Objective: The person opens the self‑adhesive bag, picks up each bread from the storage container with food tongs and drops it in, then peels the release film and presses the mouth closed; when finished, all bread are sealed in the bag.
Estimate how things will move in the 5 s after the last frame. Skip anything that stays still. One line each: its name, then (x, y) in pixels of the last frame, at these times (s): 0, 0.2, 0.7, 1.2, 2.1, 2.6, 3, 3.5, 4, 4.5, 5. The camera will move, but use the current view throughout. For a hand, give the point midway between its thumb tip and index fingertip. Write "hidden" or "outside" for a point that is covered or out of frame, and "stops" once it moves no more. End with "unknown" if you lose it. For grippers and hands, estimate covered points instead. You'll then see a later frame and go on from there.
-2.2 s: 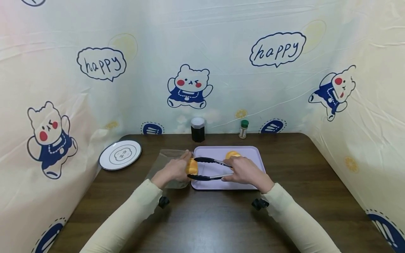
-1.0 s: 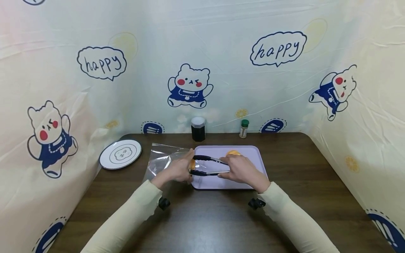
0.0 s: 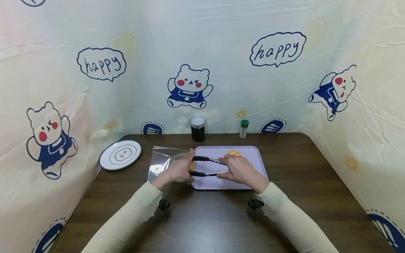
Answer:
black and silver food tongs: (211, 167) (211, 167) (212, 168) (222, 164) (245, 160) (255, 160) (256, 162) (254, 161) (241, 161) (228, 165) (224, 165)
golden ridged bread roll: (234, 155) (234, 155) (234, 155) (234, 155) (234, 155) (234, 155) (235, 160) (230, 159) (213, 159) (200, 167) (196, 166)
right hand: (212, 169) (211, 169) (214, 169) (225, 167) (246, 162) (257, 163) (259, 164) (257, 163) (244, 162) (232, 166) (228, 165)

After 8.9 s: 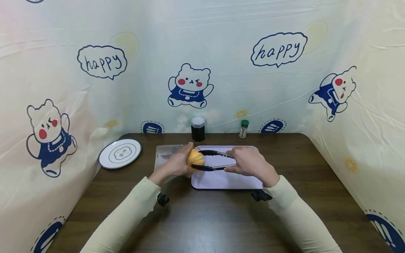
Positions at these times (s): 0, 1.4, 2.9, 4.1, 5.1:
black and silver food tongs: (217, 161) (259, 145) (278, 155) (282, 160) (282, 160)
clear self-adhesive plastic bag: (171, 158) (173, 163) (175, 162) (186, 156) (200, 152)
golden ridged bread roll: hidden hidden hidden (195, 153) (205, 152)
golden ridged bread roll: (196, 159) (192, 158) (192, 153) (202, 144) (207, 138)
left hand: (186, 157) (181, 155) (181, 149) (190, 141) (192, 137)
right hand: (221, 164) (260, 153) (278, 167) (218, 162) (216, 147)

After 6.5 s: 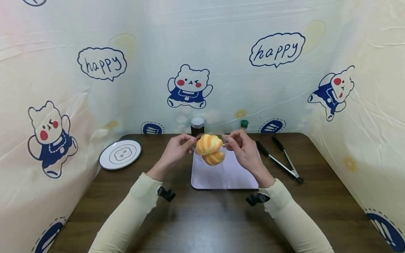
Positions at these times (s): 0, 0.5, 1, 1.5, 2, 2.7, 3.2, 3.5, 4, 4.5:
clear self-adhesive plastic bag: (209, 157) (212, 157) (213, 157) (213, 156) (209, 152) (203, 145) (201, 145) (201, 142) (201, 145) (212, 147)
golden ridged bread roll: (214, 157) (219, 160) (220, 159) (219, 159) (213, 160) (209, 154) (205, 153) (201, 157) (205, 159) (217, 160)
golden ridged bread roll: (209, 145) (212, 150) (214, 150) (212, 148) (209, 146) (205, 137) (200, 137) (201, 143) (205, 144) (210, 148)
left hand: (189, 140) (189, 138) (195, 146) (194, 144) (192, 138) (185, 130) (179, 126) (183, 127) (186, 129) (192, 137)
right hand: (223, 139) (227, 136) (227, 135) (229, 134) (230, 132) (215, 175) (220, 176) (218, 168) (212, 148) (218, 144)

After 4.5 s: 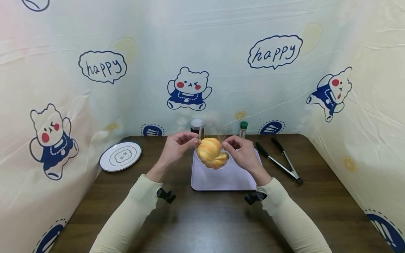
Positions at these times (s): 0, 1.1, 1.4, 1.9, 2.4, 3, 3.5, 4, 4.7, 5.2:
clear self-adhesive plastic bag: (211, 148) (213, 144) (212, 147) (210, 149) (206, 152) (204, 155) (204, 159) (202, 161) stops
golden ridged bread roll: (216, 161) (217, 155) (216, 159) (210, 160) (200, 164) (202, 167) (205, 169) (204, 171) stops
golden ridged bread roll: (209, 149) (211, 142) (211, 145) (210, 144) (210, 150) (213, 155) stops
left hand: (192, 138) (185, 136) (190, 135) (188, 131) (196, 132) (199, 135) (202, 137) stops
right hand: (217, 145) (226, 139) (222, 142) (225, 142) (225, 138) (210, 135) (201, 134) (201, 135) (202, 135) (206, 134)

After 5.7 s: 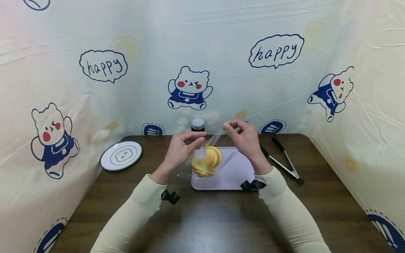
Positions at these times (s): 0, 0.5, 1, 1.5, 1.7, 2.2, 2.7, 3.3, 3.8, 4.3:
clear self-adhesive plastic bag: (204, 157) (204, 154) (202, 151) (199, 151) (198, 150) (198, 150) (179, 151) (177, 153) (179, 154) (182, 155)
golden ridged bread roll: (202, 168) (200, 165) (195, 163) (192, 163) (193, 161) (195, 162) (175, 161) (171, 162) (176, 163) (179, 165)
golden ridged bread roll: (213, 157) (209, 156) (209, 157) (205, 151) (205, 150) (207, 148) (189, 147) (185, 149) (190, 152) (193, 151)
thin clear release film strip: (217, 134) (224, 128) (240, 130) (253, 129) (259, 129) (269, 136) (271, 150) (283, 169) (285, 176) (286, 176)
left hand: (199, 137) (193, 136) (186, 133) (178, 130) (177, 129) (176, 129) (170, 128) stops
right hand: (218, 126) (237, 121) (254, 121) (267, 123) (269, 124) (275, 126) (282, 133) (278, 152) (278, 156) (279, 157)

